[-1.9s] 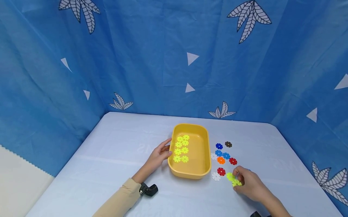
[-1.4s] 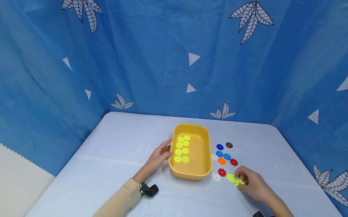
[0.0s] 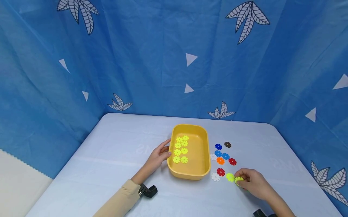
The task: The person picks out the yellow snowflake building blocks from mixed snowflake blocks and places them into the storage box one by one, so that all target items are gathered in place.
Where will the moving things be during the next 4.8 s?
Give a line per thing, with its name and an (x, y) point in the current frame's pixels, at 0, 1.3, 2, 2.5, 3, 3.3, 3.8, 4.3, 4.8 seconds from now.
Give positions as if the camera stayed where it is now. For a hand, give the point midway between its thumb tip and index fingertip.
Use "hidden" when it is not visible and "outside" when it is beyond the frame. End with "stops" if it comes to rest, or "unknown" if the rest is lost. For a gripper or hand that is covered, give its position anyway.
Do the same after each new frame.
yellow snowflake block: (239, 180) (225, 146) (196, 135) (190, 138) (186, 141) (185, 141) stops
right hand: (237, 182) (223, 146) (193, 133) (189, 138) (188, 139) (186, 140) (191, 134) (209, 130) (229, 144)

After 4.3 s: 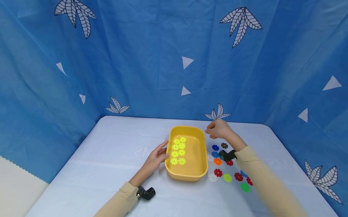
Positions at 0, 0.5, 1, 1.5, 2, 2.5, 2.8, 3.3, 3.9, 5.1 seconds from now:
right hand: (206, 131) (226, 145) (238, 158) (240, 167) (239, 166) (233, 171) (229, 175) (225, 180) (225, 183) (225, 174)

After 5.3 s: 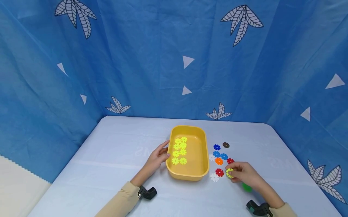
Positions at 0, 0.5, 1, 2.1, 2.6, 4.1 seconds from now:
yellow snowflake block: (229, 173) (230, 172) (230, 172) (204, 139) (193, 137) (188, 148)
right hand: (227, 173) (229, 172) (228, 172) (202, 138) (190, 138) unknown

